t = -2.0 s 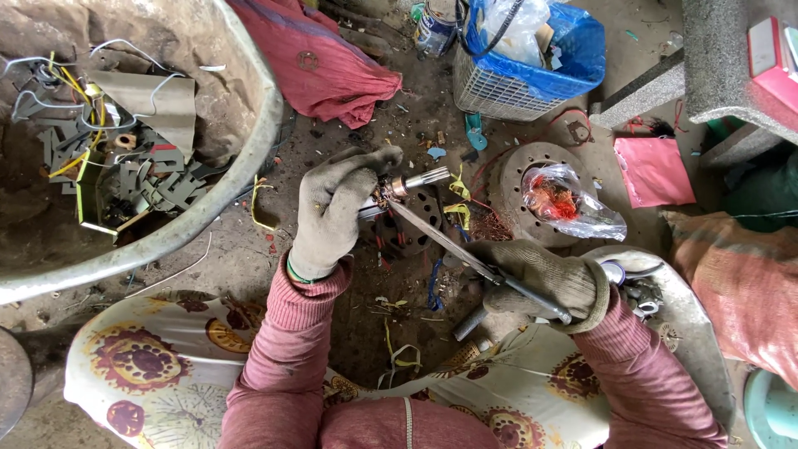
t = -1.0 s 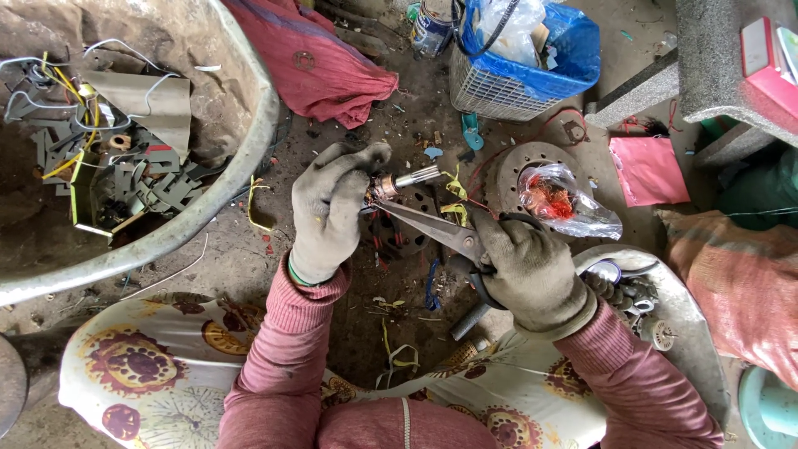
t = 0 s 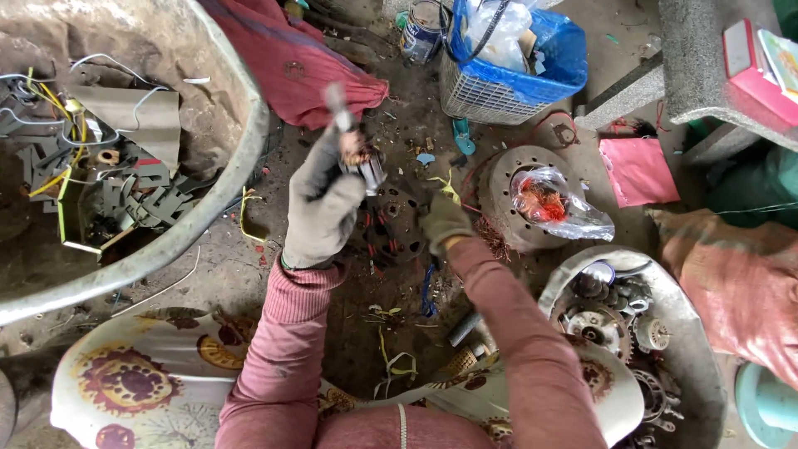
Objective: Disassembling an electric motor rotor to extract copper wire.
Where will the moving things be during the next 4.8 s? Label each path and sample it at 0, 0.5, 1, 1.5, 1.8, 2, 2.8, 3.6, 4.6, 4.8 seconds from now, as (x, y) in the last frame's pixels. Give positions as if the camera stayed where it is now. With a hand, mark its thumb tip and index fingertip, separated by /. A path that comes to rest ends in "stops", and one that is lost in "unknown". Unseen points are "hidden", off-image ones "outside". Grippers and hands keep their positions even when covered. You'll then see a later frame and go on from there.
small motor rotor with steel shaft: (358, 155) (380, 193) (392, 191) (386, 194) (390, 199) (393, 204) (408, 209) (386, 208) (337, 162) (315, 159)
left hand: (346, 186)/(352, 122) (397, 223)/(386, 159) (403, 212)/(396, 158) (405, 217)/(387, 163) (407, 238)/(401, 172) (407, 246)/(408, 189) (411, 222)/(404, 174) (399, 234)/(391, 174) (349, 192)/(313, 153) (280, 170)/(304, 132)
right hand: (438, 225)/(439, 213) (424, 182)/(433, 171) (406, 206)/(430, 156) (419, 200)/(451, 146) (411, 216)/(430, 165) (413, 224)/(424, 171) (427, 203)/(437, 179) (406, 217)/(410, 190) (433, 199)/(440, 188) (375, 242)/(398, 218)

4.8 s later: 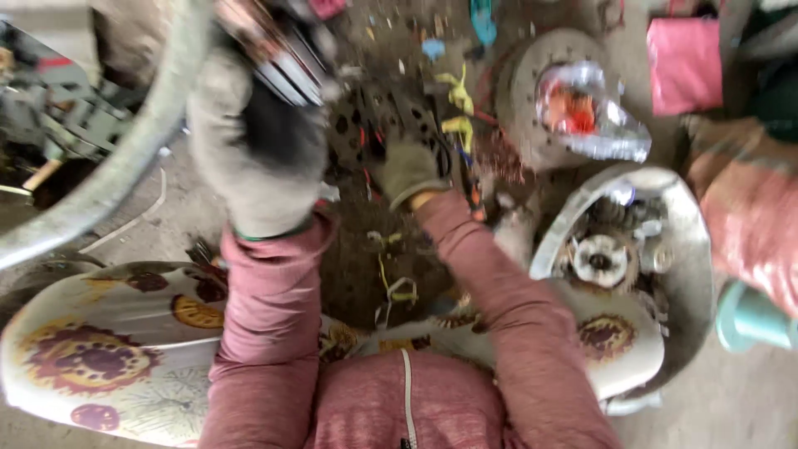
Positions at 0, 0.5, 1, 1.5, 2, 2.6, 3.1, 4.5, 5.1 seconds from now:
small motor rotor with steel shaft: (277, 52) (310, 98) (208, 110) (220, 136) (248, 136) (130, 53) (169, 37) (218, 75) (345, 88)
pliers with red and black handles: (370, 143) (378, 127) (338, 201) (299, 207) (304, 201) (282, 198) (336, 168) (407, 116) (409, 176)
strand of copper wire: hidden hidden hidden hidden hidden hidden (265, 63) (333, 60) (410, 58)
left hand: (223, 70)/(256, 6) (253, 81)/(317, 31) (111, 96)/(231, 42) (188, 121)/(226, 41) (267, 123)/(258, 52) (5, 24)/outside outside (144, 50)/outside (363, 148)/(338, 8)
right hand: (370, 160)/(396, 132) (368, 123)/(367, 121) (359, 214)/(312, 164) (324, 244)/(316, 226) (322, 238)/(321, 224) (287, 224)/(295, 201) (328, 199)/(318, 175) (399, 148)/(403, 130) (401, 98)/(408, 46)

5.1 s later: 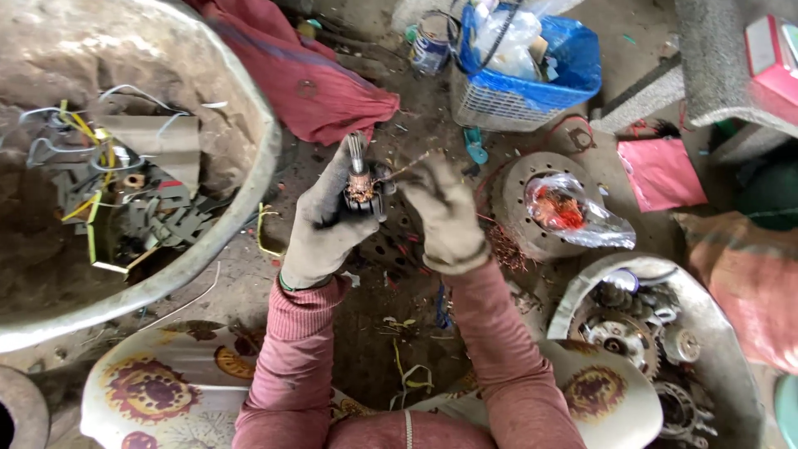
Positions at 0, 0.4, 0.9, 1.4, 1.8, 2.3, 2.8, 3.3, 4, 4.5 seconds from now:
small motor rotor with steel shaft: (360, 187) (382, 194) (353, 177) (307, 182) (363, 211) (376, 178) (341, 209) (383, 220) (372, 213) (358, 196)
strand of copper wire: (407, 166) (405, 215) (386, 218) (368, 220) (397, 237) (402, 218) (407, 201) (426, 208) (428, 214) (425, 221)
left hand: (373, 226)/(355, 141) (402, 232)/(376, 151) (348, 184)/(336, 131) (277, 169)/(283, 130) (346, 178)/(350, 155) (381, 186)/(382, 160) (316, 166)/(349, 148) (374, 195)/(397, 172) (349, 167)/(375, 156) (327, 163)/(337, 148)
right hand: (404, 194)/(407, 159) (461, 223)/(449, 220) (422, 247)/(416, 239) (411, 255)/(408, 255) (486, 241)/(471, 236) (567, 223)/(555, 239) (456, 183)/(472, 156) (443, 206)/(441, 209) (555, 174)/(520, 192) (534, 240)/(542, 213)

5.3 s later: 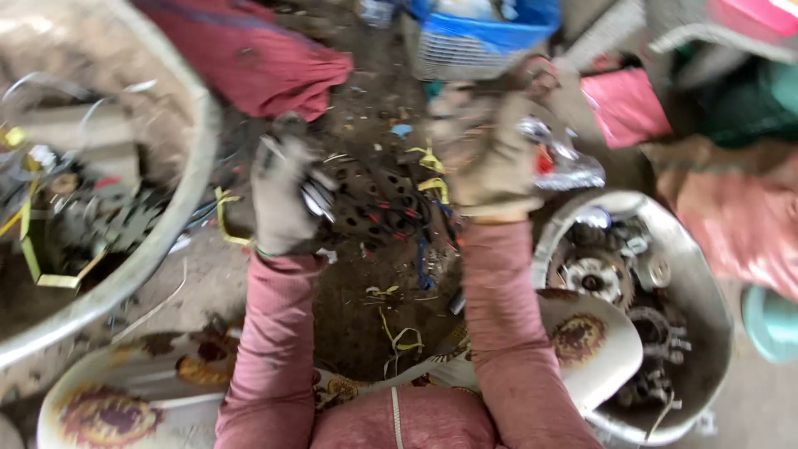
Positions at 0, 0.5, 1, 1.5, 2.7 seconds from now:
small motor rotor with steel shaft: (312, 191) (359, 167) (318, 176) (341, 179) (340, 182)
strand of copper wire: (373, 175) (372, 165) (328, 149) (361, 159) hidden
left hand: (297, 149)/(307, 139) (380, 177)/(335, 128) (329, 169)/(318, 163) (357, 185)/(345, 171) (317, 177)/(325, 159)
right hand: (525, 102)/(485, 92) (395, 139)/(359, 136) (465, 117)/(456, 98) (376, 168)/(385, 154) (458, 196)/(472, 172)

